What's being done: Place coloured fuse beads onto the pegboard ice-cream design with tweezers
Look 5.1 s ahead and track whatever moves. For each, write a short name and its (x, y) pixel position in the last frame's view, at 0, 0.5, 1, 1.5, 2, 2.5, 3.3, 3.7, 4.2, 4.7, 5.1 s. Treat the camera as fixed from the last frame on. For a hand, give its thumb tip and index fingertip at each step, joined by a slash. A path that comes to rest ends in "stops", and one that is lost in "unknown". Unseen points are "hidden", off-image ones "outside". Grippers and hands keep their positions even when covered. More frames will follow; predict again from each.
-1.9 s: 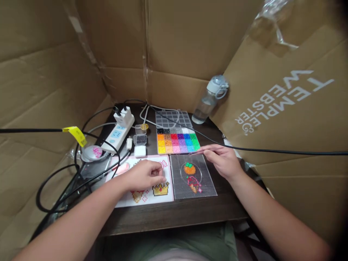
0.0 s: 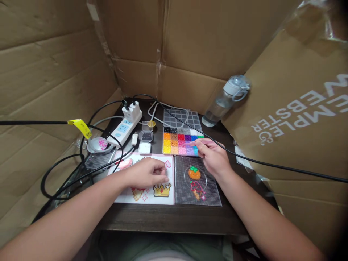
pink tweezers: (196, 142) (216, 182) (219, 195) (218, 194) (217, 194) (218, 194) (218, 183) (191, 144) (185, 147) stops
right hand: (195, 141)/(193, 143) (222, 181)/(219, 180) (217, 195)/(213, 195) (215, 193)/(211, 194) (215, 193)/(211, 194) (215, 193)/(211, 194) (221, 182)/(218, 179) (190, 143)/(188, 144) (184, 145)/(182, 147) stops

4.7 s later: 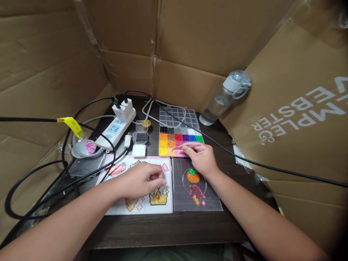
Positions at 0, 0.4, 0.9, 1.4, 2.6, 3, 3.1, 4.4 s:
pink tweezers: (182, 148) (182, 147) (185, 144) (193, 143) (218, 199) stops
right hand: (183, 146)/(181, 148) (182, 146)/(181, 147) (184, 144)/(182, 146) (191, 142)/(190, 145) (218, 198)/(215, 199) stops

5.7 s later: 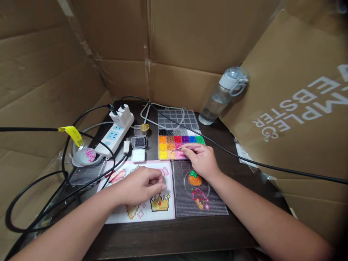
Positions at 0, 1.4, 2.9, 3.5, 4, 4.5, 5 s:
pink tweezers: (182, 149) (182, 148) (182, 148) (216, 180) (217, 201) (218, 203) (204, 155)
right hand: (183, 148)/(180, 149) (181, 147)/(179, 149) (182, 146)/(179, 148) (220, 177)/(215, 179) (222, 201)/(220, 202) (221, 201)/(219, 203) (207, 155)/(204, 154)

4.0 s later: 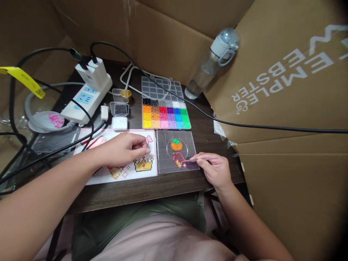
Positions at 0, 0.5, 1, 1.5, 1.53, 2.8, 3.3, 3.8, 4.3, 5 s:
pink tweezers: (192, 159) (193, 161) (187, 122) (168, 116) (168, 116) (182, 116) (196, 160) (194, 161) (194, 162) (179, 118)
right hand: (197, 159)/(195, 160) (196, 159)/(194, 160) (190, 122)/(186, 122) (168, 114)/(166, 117) (168, 114)/(166, 117) (184, 113)/(182, 118) (201, 159)/(198, 159) (197, 160)/(194, 160) (197, 161)/(194, 161) (181, 116)/(178, 119)

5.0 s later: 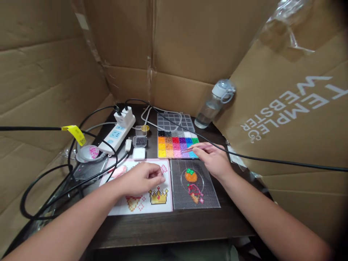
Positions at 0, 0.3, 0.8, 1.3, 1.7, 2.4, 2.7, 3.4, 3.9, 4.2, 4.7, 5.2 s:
pink tweezers: (191, 149) (182, 147) (181, 150) (180, 149) (180, 150) (179, 150) (180, 148) (184, 147) (214, 188) (212, 194) stops
right hand: (193, 148)/(191, 150) (183, 146)/(181, 147) (182, 148)/(179, 149) (181, 148)/(178, 150) (181, 148)/(178, 150) (180, 148)/(178, 150) (181, 147)/(179, 149) (185, 145)/(184, 148) (220, 185)/(217, 186) (215, 192)/(211, 193) stops

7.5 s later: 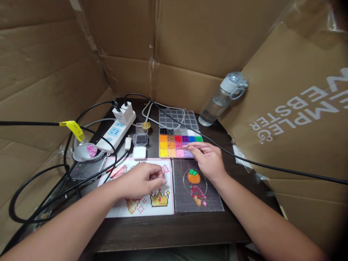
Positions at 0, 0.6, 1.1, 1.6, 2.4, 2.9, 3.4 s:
pink tweezers: (188, 147) (219, 196) (217, 195) stops
right hand: (189, 146)/(186, 148) (224, 194)/(221, 192) (219, 194)/(216, 195) (218, 196)/(215, 196) (221, 193)/(217, 191) (218, 194)/(214, 194) (217, 193)/(214, 194)

